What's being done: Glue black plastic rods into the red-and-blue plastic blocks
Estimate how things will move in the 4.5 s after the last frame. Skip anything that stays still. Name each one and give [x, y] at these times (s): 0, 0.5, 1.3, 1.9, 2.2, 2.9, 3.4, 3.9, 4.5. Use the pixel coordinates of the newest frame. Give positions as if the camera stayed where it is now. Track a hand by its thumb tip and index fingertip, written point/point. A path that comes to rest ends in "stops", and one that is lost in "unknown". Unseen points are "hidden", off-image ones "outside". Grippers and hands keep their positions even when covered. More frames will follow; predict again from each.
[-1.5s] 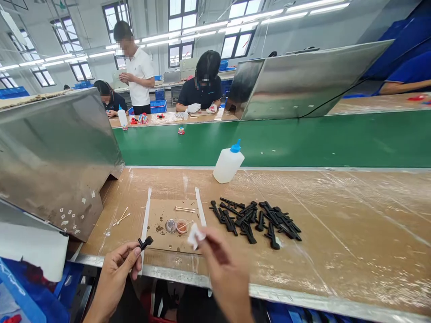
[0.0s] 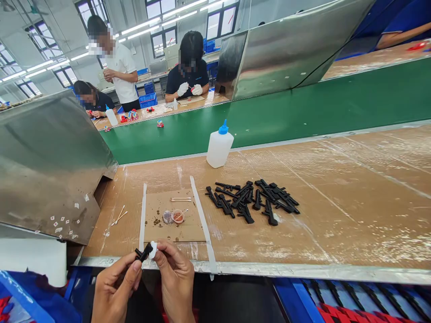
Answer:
black plastic rod: [144, 252] [130, 247] [138, 266] [136, 250] [133, 248] [126, 237] [138, 247] [151, 260] [159, 263]
small white tissue: [153, 249] [151, 247] [174, 255] [188, 249] [203, 256] [180, 178] stops
left hand: [140, 263]/[141, 271] [124, 252]/[133, 255] [130, 267]/[135, 276] [129, 258]/[135, 255] [126, 256]/[132, 251] [120, 242]/[129, 242] [132, 251]/[142, 256] [144, 264]/[152, 264] [156, 274]/[158, 261]
right hand: [153, 250]/[152, 248] [156, 247]/[155, 243] [176, 256]/[172, 253] [185, 257]/[180, 248] [201, 254]/[200, 248] [186, 176]/[188, 173] [144, 250]/[144, 242] [162, 256]/[158, 254] [210, 235]/[212, 232]

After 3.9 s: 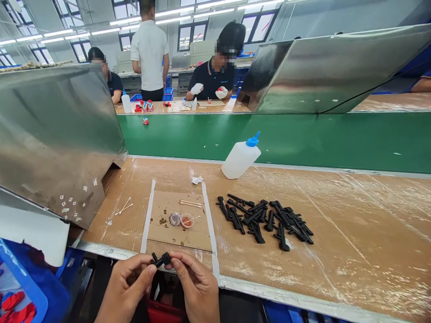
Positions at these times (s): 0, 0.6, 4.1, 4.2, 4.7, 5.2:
black plastic rod: [160, 260] [166, 264] [179, 273] [175, 272] [166, 272] [166, 266]
red-and-blue plastic block: hidden hidden [148, 260] [151, 266] [153, 265] [157, 260]
left hand: [154, 264]/[159, 265] [161, 274]/[167, 263] [149, 263]/[152, 241] [152, 264]/[154, 243] [157, 261]/[160, 247] [161, 255]/[163, 244]
right hand: [173, 259]/[168, 256] [224, 247]/[222, 243] [178, 267]/[175, 266] [175, 269]/[173, 267] [165, 275]/[166, 271] [163, 275]/[164, 262]

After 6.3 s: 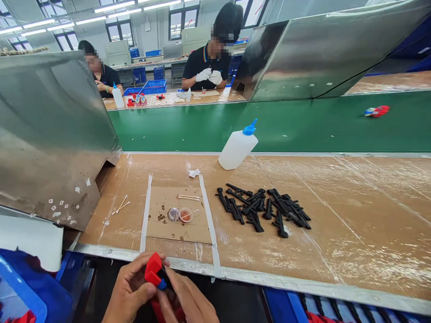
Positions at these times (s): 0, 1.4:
left hand: [155, 286]/[160, 260] [155, 267]/[163, 251]

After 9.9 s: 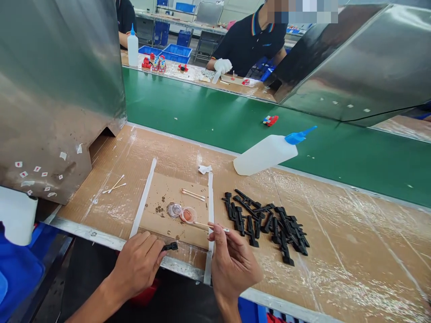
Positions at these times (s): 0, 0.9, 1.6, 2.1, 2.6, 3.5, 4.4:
black plastic rod: [169, 247] [157, 266] [160, 257] stops
cotton swab glue applicator: [205, 226] [203, 217] [200, 215] [198, 248] [179, 254] [175, 254] [175, 256]
left hand: [163, 249]/[163, 252] [152, 255]/[169, 276] [158, 250]/[166, 265] [159, 249]/[162, 270] stops
right hand: [216, 226]/[217, 227] [208, 220]/[210, 217] [204, 217]/[207, 213] [204, 246]/[208, 246] [183, 253]/[187, 253] [181, 253]/[183, 253] [181, 252]/[182, 254]

